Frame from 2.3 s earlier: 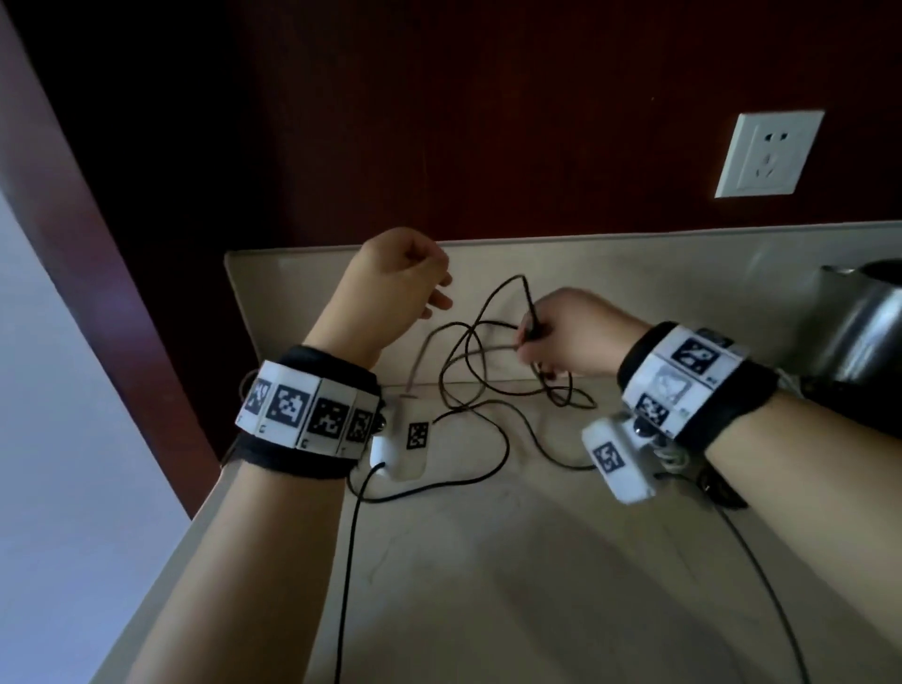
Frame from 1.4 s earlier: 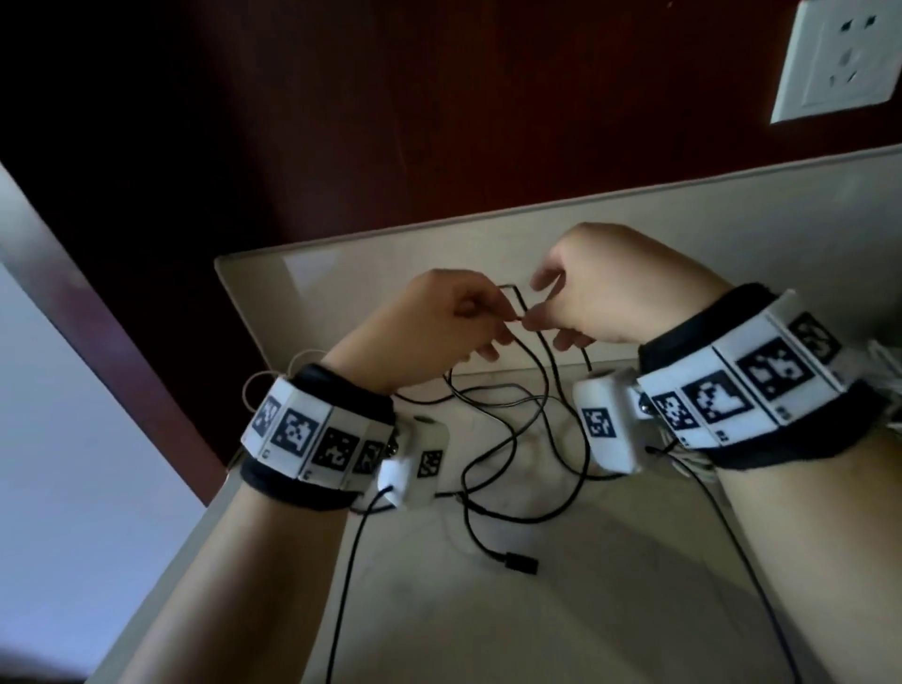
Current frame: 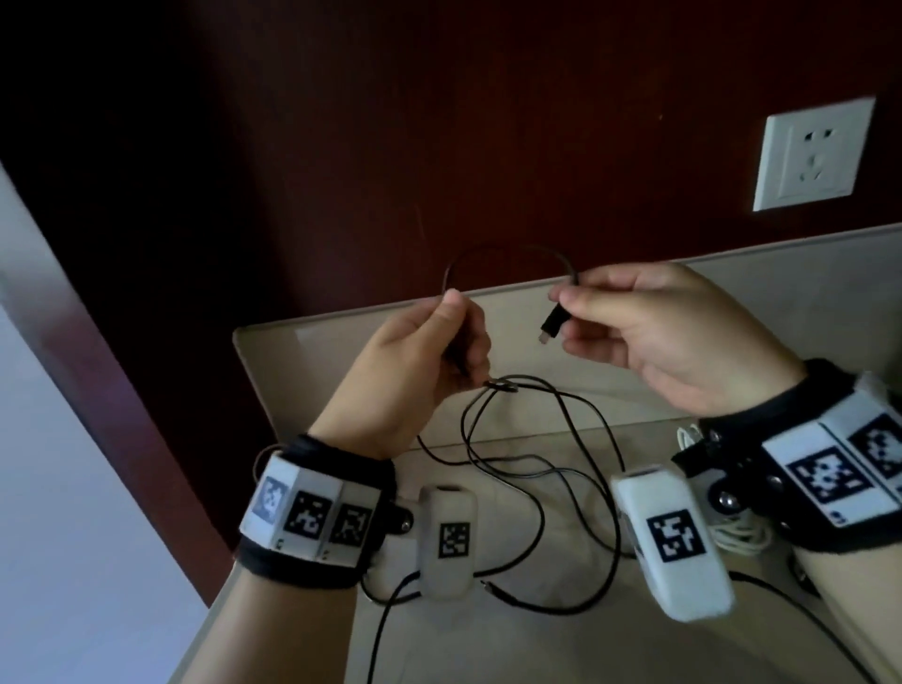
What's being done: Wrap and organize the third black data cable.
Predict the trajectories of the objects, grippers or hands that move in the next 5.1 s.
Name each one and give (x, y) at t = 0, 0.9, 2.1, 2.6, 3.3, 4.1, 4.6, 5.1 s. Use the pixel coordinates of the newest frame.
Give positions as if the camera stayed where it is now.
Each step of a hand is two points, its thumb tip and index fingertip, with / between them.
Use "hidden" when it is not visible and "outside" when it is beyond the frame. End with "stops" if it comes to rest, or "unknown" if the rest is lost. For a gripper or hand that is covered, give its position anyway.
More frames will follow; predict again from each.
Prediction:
black data cable: (493, 384) (494, 380) (467, 366) (471, 363) (494, 392) (465, 340) (501, 345) (505, 349)
left hand: (456, 290)/(480, 327) (441, 285)/(462, 301) (379, 267)/(417, 297) (408, 277)/(427, 298) (410, 311)/(411, 345) (410, 296)/(456, 303) (462, 304)/(467, 353) (466, 299)/(452, 358)
right hand: (557, 294)/(549, 297) (471, 376)/(482, 384) (492, 379)/(488, 397) (483, 373)/(490, 409) (560, 359)/(606, 385) (510, 347)/(523, 407) (477, 367)/(513, 433) (525, 346)/(555, 388)

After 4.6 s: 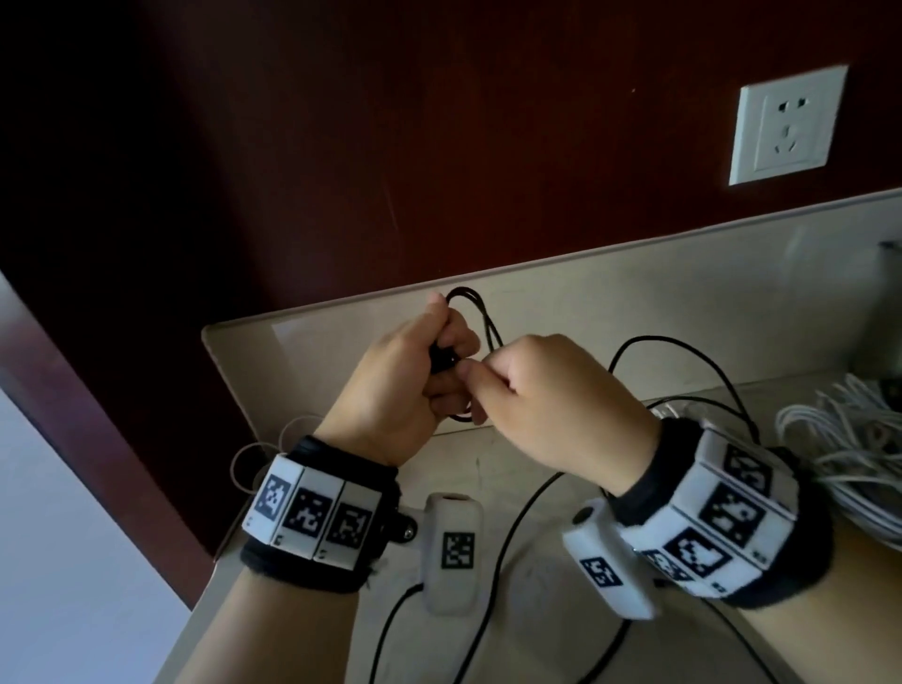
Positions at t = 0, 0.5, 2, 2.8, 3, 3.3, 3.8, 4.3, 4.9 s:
black data cable: (476, 331) (480, 335) (456, 338) (429, 355) (448, 335) (457, 329) (482, 347) (447, 357) (421, 340)
left hand: (435, 291)/(441, 342) (437, 285)/(424, 347) (464, 342)/(462, 359) (409, 312)/(398, 326) (415, 285)/(421, 324) (412, 278)/(424, 327) (485, 321)/(443, 348) (447, 320)/(469, 311) (409, 297)/(403, 278)
right hand: (452, 356)/(492, 421) (502, 332)/(535, 373) (512, 350)/(494, 333) (473, 351)/(467, 388) (454, 373)/(468, 419) (448, 369)/(479, 419) (504, 345)/(511, 357) (475, 370)/(468, 381) (417, 382)/(468, 322)

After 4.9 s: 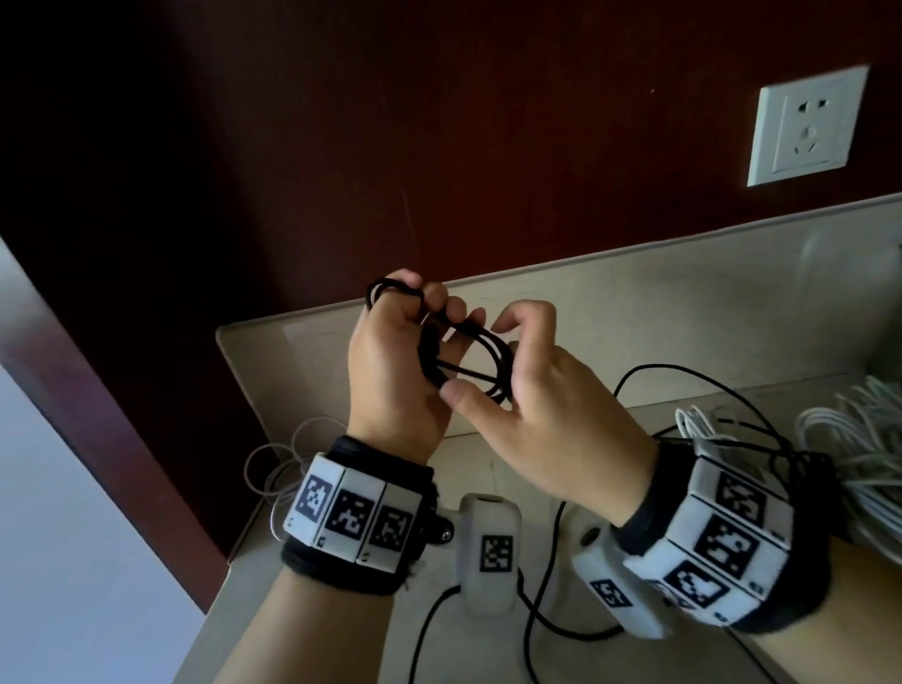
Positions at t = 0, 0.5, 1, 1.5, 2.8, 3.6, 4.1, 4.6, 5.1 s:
black data cable: (444, 341) (467, 319) (419, 336) (421, 327) (455, 317) (440, 305) (448, 300) (464, 313) (485, 325)
left hand: (430, 298)/(426, 279) (494, 349)/(506, 296) (421, 315)/(402, 285) (411, 286)/(404, 282) (466, 295)/(453, 287) (426, 271)/(462, 288) (448, 272)/(436, 272) (441, 285)/(471, 269) (448, 284)/(517, 281)
right hand: (444, 383)/(491, 323) (464, 375)/(492, 336) (466, 369)/(471, 322) (441, 407)/(452, 463) (476, 346)/(474, 348) (462, 377)/(471, 388) (469, 341)/(499, 344) (524, 300)/(517, 315) (552, 272)/(549, 287)

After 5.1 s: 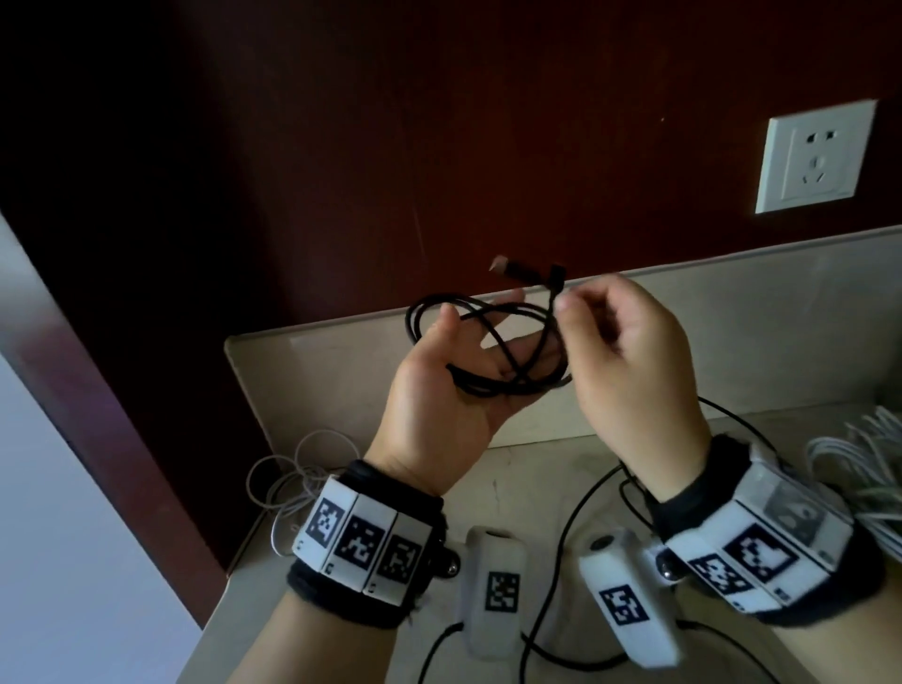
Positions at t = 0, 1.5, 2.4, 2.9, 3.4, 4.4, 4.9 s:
black data cable: (493, 346) (486, 353) (445, 359) (463, 338) (556, 376) (491, 316) (511, 348)
left hand: (459, 305)/(526, 303) (510, 344)/(526, 315) (414, 297)/(439, 321) (484, 300)/(500, 350) (598, 444)/(554, 368) (466, 324)/(483, 350) (492, 366)/(491, 385)
right hand: (561, 296)/(558, 311) (479, 397)/(482, 400) (474, 409)/(484, 441) (479, 394)/(492, 369) (561, 371)/(586, 399) (523, 354)/(521, 375) (526, 349)/(489, 326)

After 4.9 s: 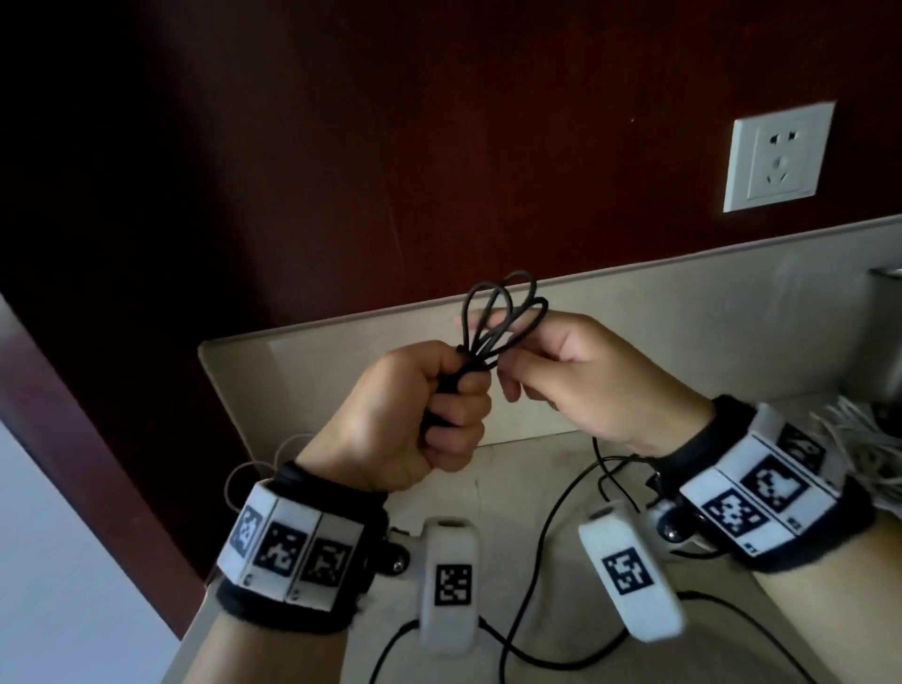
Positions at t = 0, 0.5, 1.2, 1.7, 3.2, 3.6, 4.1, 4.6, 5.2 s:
black data cable: (482, 350) (498, 320) (507, 338) (514, 317) (500, 329) (488, 340) (484, 340) (481, 346) (495, 333)
left hand: (464, 368)/(462, 387) (508, 353)/(478, 325) (492, 342)/(518, 379) (549, 373)/(526, 317) (491, 341)/(502, 321) (486, 358)/(504, 339) (486, 353)/(515, 332) (482, 360)/(514, 348) (491, 354)/(518, 335)
right hand: (498, 350)/(460, 329) (519, 322)/(518, 356) (510, 344)/(480, 338) (509, 322)/(503, 349) (526, 294)/(520, 290) (514, 314)/(512, 305) (514, 322)/(505, 313) (519, 323)/(509, 318) (515, 314)/(514, 313)

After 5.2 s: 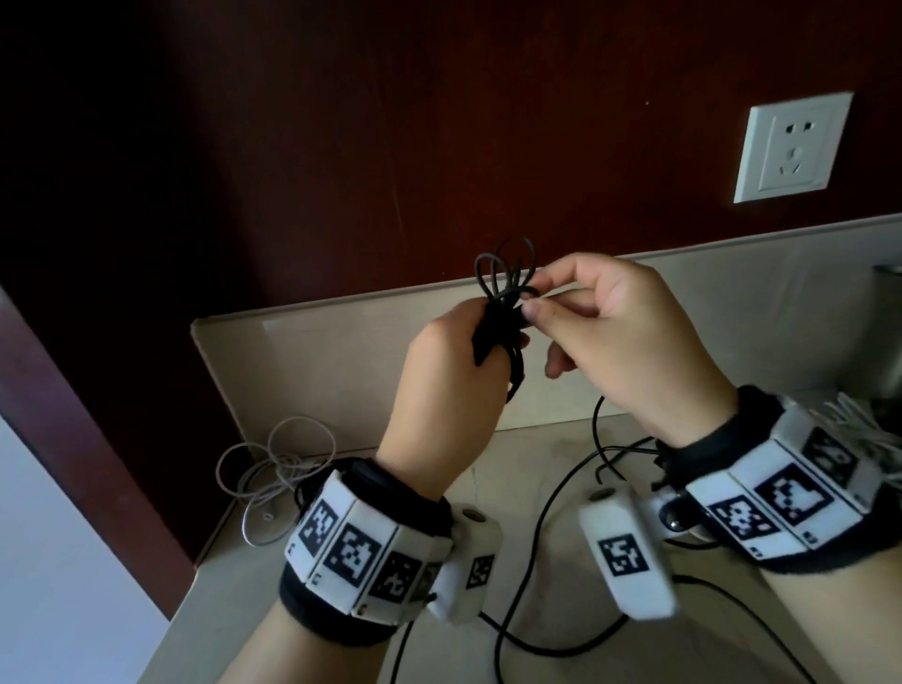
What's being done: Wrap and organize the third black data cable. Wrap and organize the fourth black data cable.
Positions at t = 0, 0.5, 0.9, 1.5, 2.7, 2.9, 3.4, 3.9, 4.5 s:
black data cable: (503, 313) (507, 307) (509, 316) (653, 385) (765, 455) (765, 455) hidden hidden hidden
black data cable: (550, 505) (550, 505) (550, 505) (550, 505) (550, 505) (536, 591) (517, 303) (518, 320) (519, 423)
left hand: (496, 337)/(524, 318) (507, 355)/(528, 309) (519, 341)/(523, 314) (559, 364)/(542, 351) (525, 368)/(532, 383) (510, 359)/(519, 373) (404, 266)/(437, 302) (427, 318)/(424, 336) (459, 445)/(471, 387)
right hand: (523, 297)/(521, 295) (504, 329)/(504, 342) (496, 325)/(501, 292) (614, 359)/(636, 322) (615, 677)/(496, 523) (547, 563)/(529, 560) (493, 310)/(483, 301) (537, 199)/(545, 173) (547, 380)/(531, 377)

